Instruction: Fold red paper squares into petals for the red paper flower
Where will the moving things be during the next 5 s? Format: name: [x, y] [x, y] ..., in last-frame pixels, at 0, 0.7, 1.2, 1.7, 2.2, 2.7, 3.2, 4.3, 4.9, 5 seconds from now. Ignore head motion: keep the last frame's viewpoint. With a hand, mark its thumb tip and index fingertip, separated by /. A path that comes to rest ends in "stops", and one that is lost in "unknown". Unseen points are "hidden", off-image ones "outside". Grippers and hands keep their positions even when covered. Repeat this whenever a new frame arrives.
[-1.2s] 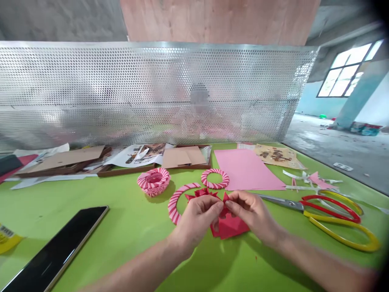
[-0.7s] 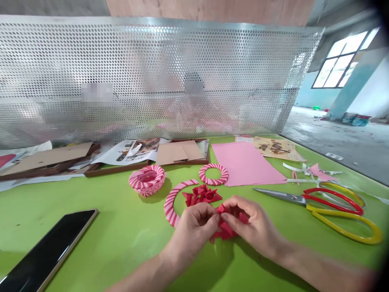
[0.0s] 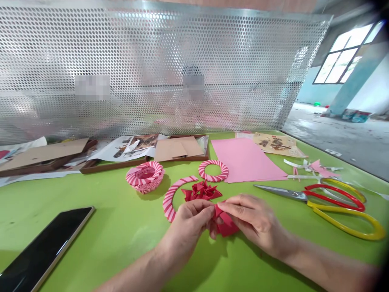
small folded red paper petal: [219, 213] [225, 213] [224, 212] [222, 211] [223, 213] [224, 213] [225, 211] [227, 216] stops
left hand: [219, 207]/[223, 215] [225, 214]/[228, 212] [229, 223]/[228, 201] [223, 213]/[232, 220] [224, 216]/[232, 214] [224, 220]/[231, 210] [222, 220]/[232, 211] [232, 218]/[238, 219] [219, 223]/[234, 215] [219, 223]/[233, 215]
right hand: [230, 217]/[216, 206] [231, 217]/[223, 208] [230, 214]/[228, 221] [228, 216]/[221, 223] [227, 215]/[227, 218] [228, 212]/[226, 216] [229, 204]/[227, 219] [231, 214]/[230, 219] [235, 225]/[228, 211] [235, 224]/[228, 214]

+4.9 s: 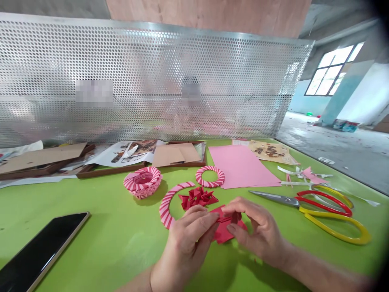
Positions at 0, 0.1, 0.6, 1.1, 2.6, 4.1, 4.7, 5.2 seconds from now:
small folded red paper petal: [224, 217] [224, 217] [223, 218] [221, 217] hidden [223, 227] [224, 230] hidden
left hand: [215, 226]/[228, 218] [214, 227]/[228, 218] [220, 223]/[225, 231] [221, 225]/[224, 237] [46, 273]/outside [233, 221]/[232, 217] [230, 224]/[238, 224] [230, 194]/[225, 180]
right hand: [229, 228]/[223, 215] [229, 227]/[223, 218] [229, 221]/[232, 230] [227, 219]/[228, 229] [243, 246]/[235, 239] unknown

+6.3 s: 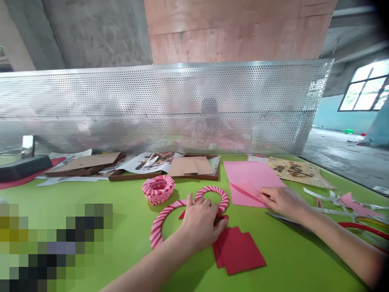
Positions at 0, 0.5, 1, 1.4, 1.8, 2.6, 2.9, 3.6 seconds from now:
large pink paper sheet: [253, 181] [254, 181] [258, 177] [261, 173] [269, 170] [263, 173] [271, 165] [230, 226]
pink and red striped paper arc: [163, 214] [163, 214] [163, 214] [163, 214] [163, 214] [172, 212] [179, 205] hidden
left hand: [228, 219]/[220, 216] [230, 219]/[223, 215] [227, 218]/[223, 214] [226, 217]/[225, 206] [194, 191]/[194, 179] [180, 245]/[177, 209] [195, 207]/[192, 193] [207, 201]/[211, 204]

